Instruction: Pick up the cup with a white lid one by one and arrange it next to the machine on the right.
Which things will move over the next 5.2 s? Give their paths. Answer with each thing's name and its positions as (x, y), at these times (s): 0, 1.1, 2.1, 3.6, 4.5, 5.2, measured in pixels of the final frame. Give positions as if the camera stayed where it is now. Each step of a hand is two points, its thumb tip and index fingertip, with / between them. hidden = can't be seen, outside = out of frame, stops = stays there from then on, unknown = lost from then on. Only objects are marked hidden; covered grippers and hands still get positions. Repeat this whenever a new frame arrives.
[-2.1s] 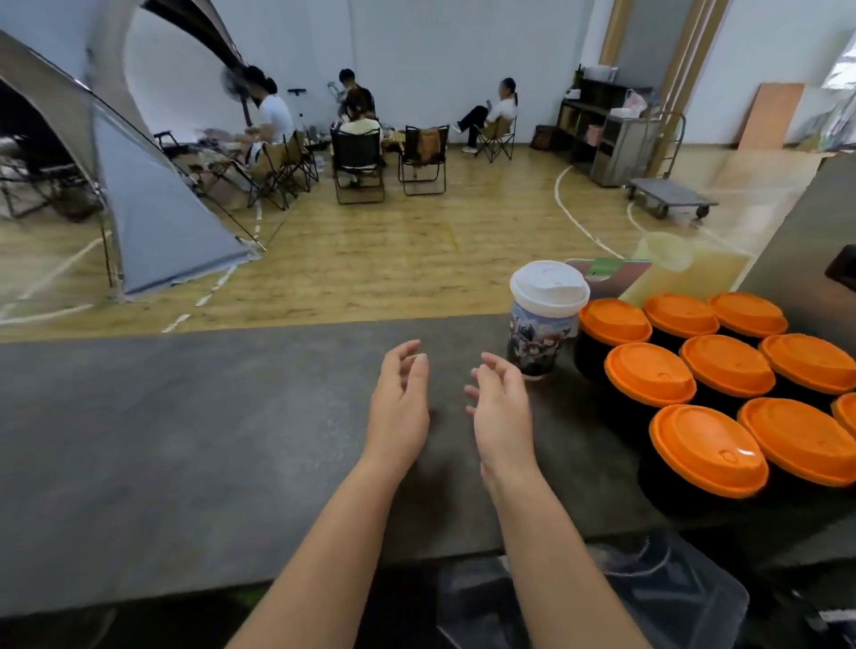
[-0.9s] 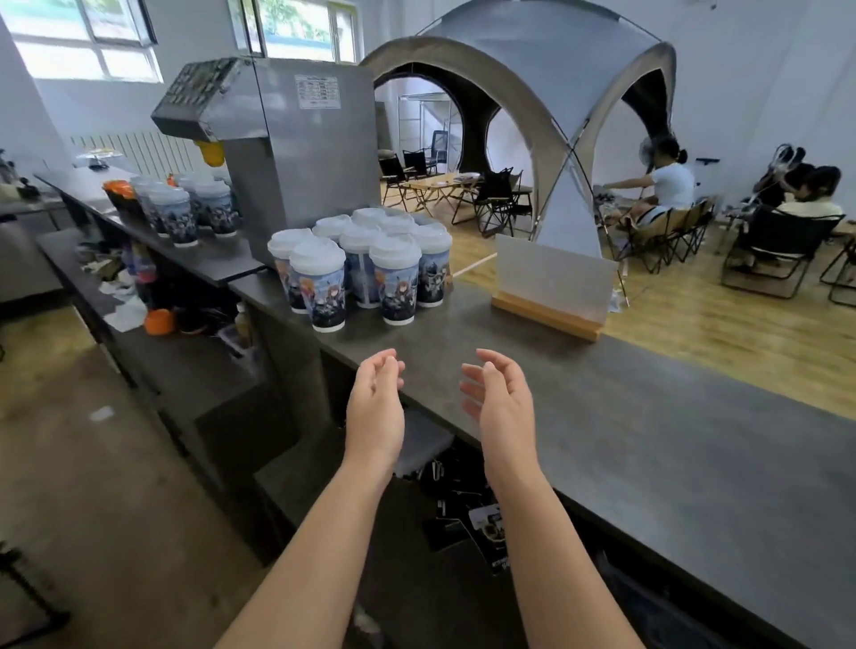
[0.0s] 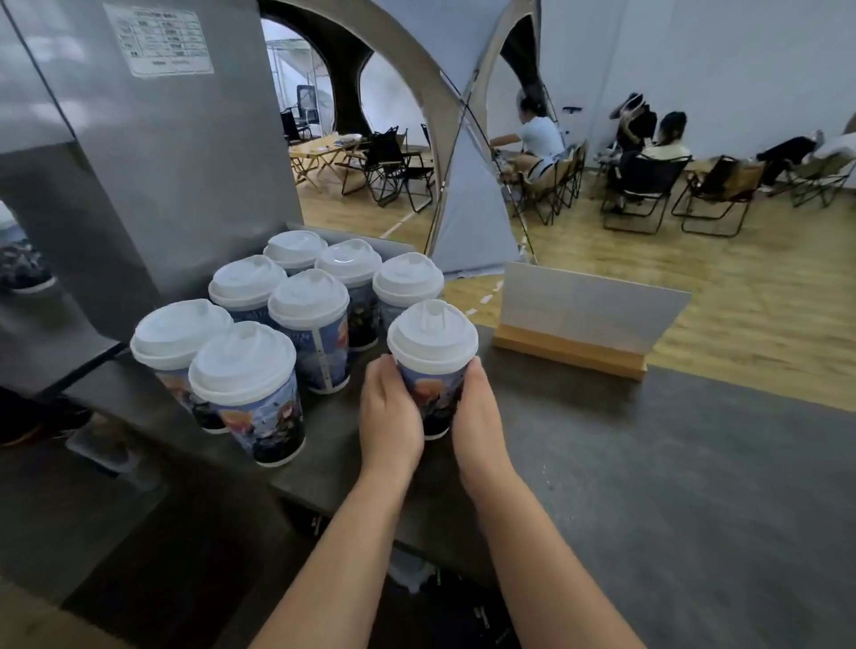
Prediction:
blue printed cup with white lid: (433, 368) (509, 381) (505, 381) (512, 389) (524, 399) (524, 402)
left hand: (382, 360)/(408, 357) (477, 326)/(502, 315) (475, 314)/(494, 324) (470, 346)/(490, 336) (493, 340)/(519, 329) (492, 357)/(504, 332)
right hand: (465, 357)/(434, 348) (549, 351)/(534, 326) (531, 334)/(515, 325) (546, 352)/(532, 343) (568, 360)/(539, 335) (562, 371)/(549, 340)

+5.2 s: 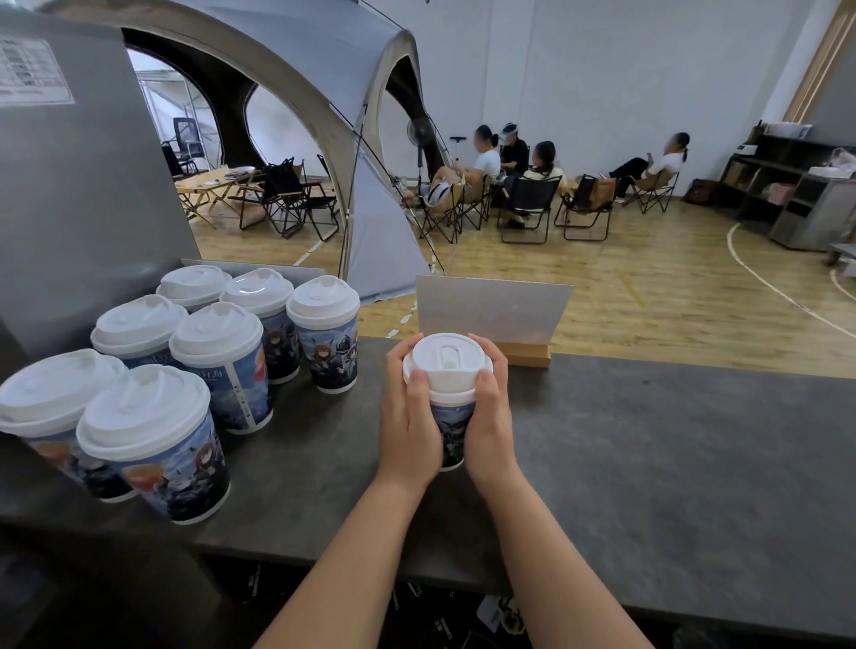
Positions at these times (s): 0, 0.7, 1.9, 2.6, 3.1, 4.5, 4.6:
blue printed cup with white lid: (449, 399) (445, 397) (456, 378) (443, 377) (447, 372) (461, 363) (458, 357)
left hand: (415, 363)/(423, 340) (404, 357)/(404, 336) (452, 400)/(421, 347) (440, 394)/(417, 355) (424, 387)/(406, 344) (476, 425)/(422, 344) (478, 424)/(426, 344)
right hand: (478, 366)/(465, 341) (478, 370)/(466, 340) (484, 370)/(483, 344) (474, 383)/(476, 359) (460, 377)/(466, 357) (480, 370)/(484, 345) (479, 367)/(483, 344)

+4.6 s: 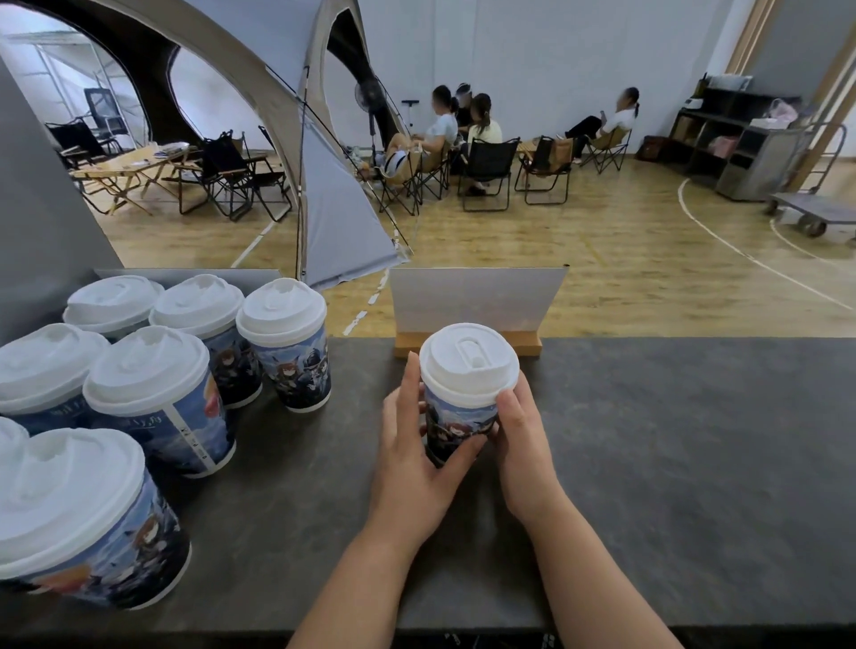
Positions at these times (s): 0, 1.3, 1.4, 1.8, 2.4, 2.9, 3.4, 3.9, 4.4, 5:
blue printed cup with white lid: (465, 391) hidden hidden outside outside outside outside outside hidden hidden
left hand: (478, 439)/(413, 358) outside outside outside outside outside outside outside outside outside
right hand: (481, 383)/(477, 347) outside outside outside outside outside outside outside outside (560, 544)/(542, 535)

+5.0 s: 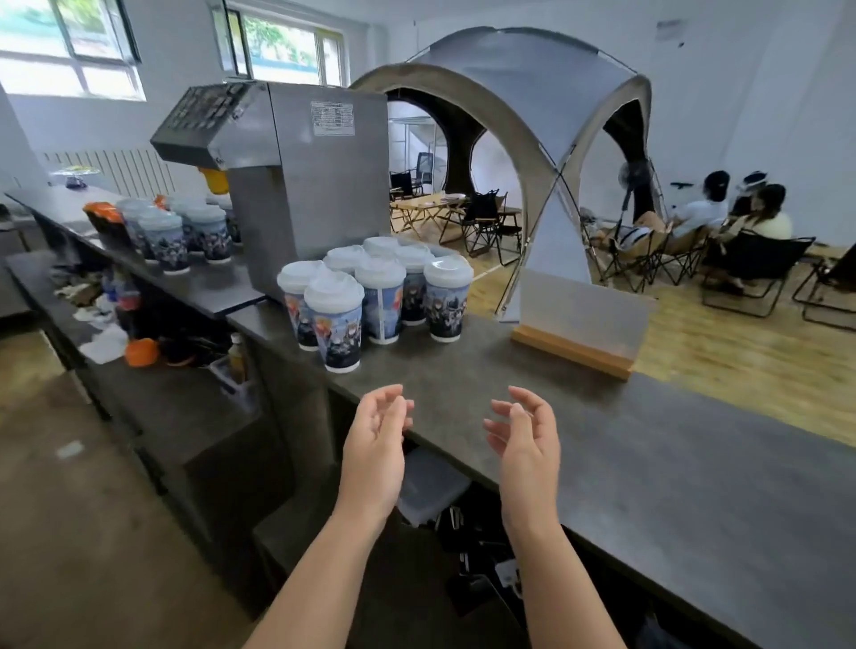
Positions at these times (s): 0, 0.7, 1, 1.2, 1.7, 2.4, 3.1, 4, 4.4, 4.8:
blue printed cup with white lid: (448, 298) (446, 293) (460, 308) (468, 322) (471, 332) (467, 328) (465, 325) (475, 332) stops
left hand: (397, 399)/(409, 387) (425, 299)/(427, 298) (438, 295)/(443, 291) (447, 313)/(453, 307) (441, 320)/(454, 316) (449, 300)/(472, 290) (463, 310)/(466, 291) (461, 315)/(474, 291) (449, 300)/(475, 293) (451, 304)/(473, 299)
right hand: (517, 407)/(505, 390) (462, 294)/(469, 287) (479, 308)/(476, 299) (495, 323)/(492, 311) (502, 335)/(492, 324) (491, 306)/(489, 298) (474, 310)/(496, 300) (524, 315)/(509, 303) (509, 308)/(495, 296) (503, 312)/(498, 300)

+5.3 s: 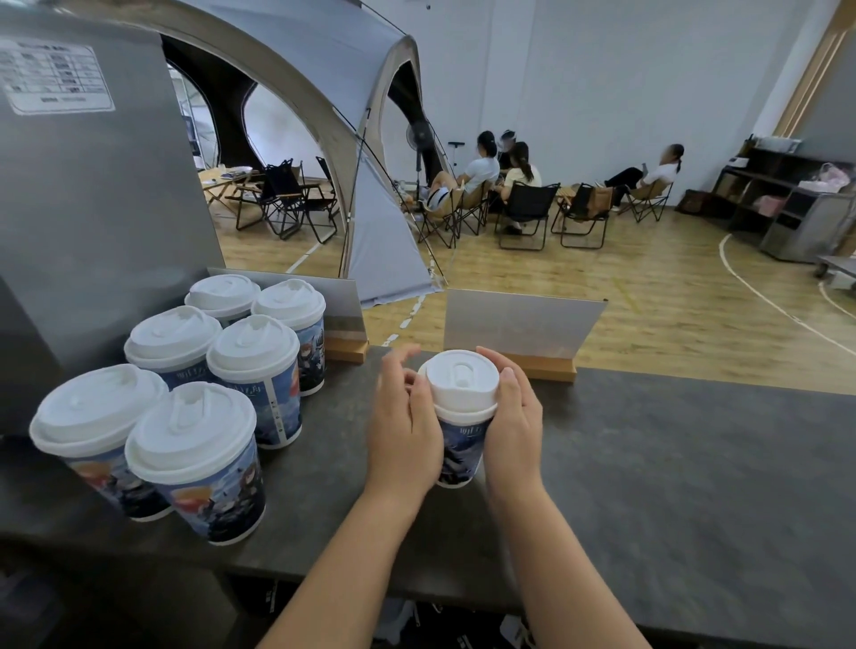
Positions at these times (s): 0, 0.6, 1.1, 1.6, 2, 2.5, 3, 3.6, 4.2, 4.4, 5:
blue printed cup with white lid: (460, 416) (456, 416) (458, 417) (457, 418) (457, 417) (472, 434) (474, 412) (478, 413) (559, 443) (748, 499) outside
left hand: (416, 374)/(426, 357) (415, 376)/(438, 357) (449, 390)/(440, 356) (413, 366)/(441, 363) (429, 399)/(428, 367) (443, 422)/(437, 378) (488, 453)/(444, 371) (454, 421)/(451, 367) (533, 463)/(531, 395) (721, 495)/(714, 444) outside
right hand: (503, 370)/(474, 355) (484, 377)/(468, 358) (467, 402)/(474, 361) (487, 366)/(472, 358) (481, 399)/(482, 368) (504, 400)/(483, 398) (506, 408)/(505, 381) (503, 404)/(488, 390) (595, 451)/(583, 419) (785, 527)/(759, 482) outside

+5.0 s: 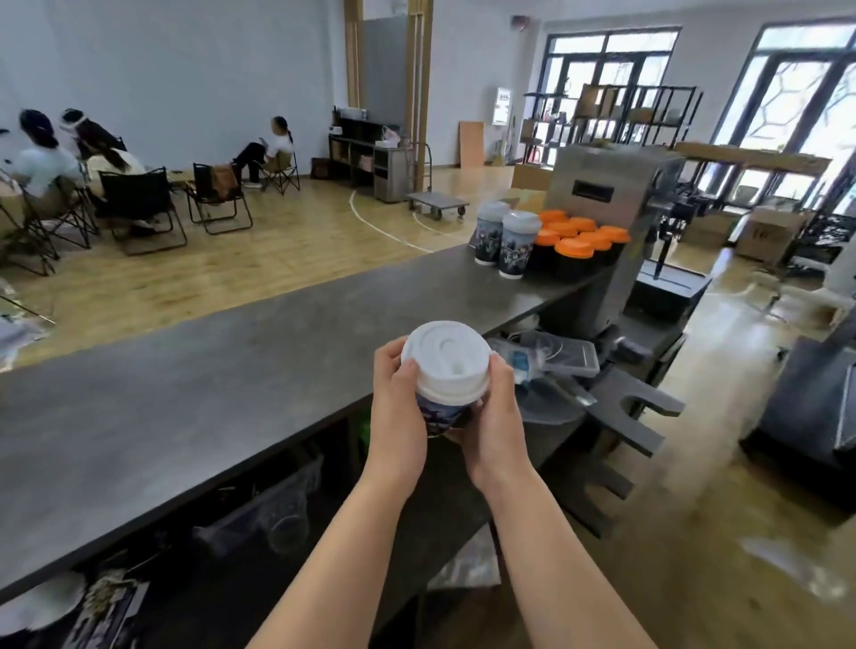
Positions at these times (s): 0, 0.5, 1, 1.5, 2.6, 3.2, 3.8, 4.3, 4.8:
blue printed cup with white lid: (445, 376) (488, 302) (539, 247) (553, 239) (558, 249) (575, 240) hidden hidden hidden
left hand: (418, 356)/(426, 342) (468, 282)/(474, 285) (519, 241)/(522, 241) (546, 239)/(537, 231) (547, 260)/(537, 245) (529, 249)/(521, 238) (367, 317)/(368, 301) outside unknown
right hand: (479, 355)/(446, 347) (509, 286)/(476, 289) (563, 228)/(548, 240) (571, 238)/(561, 234) (576, 241)/(565, 239) (601, 220)/(594, 214) (426, 290)/(417, 285) (17, 535)/outside outside

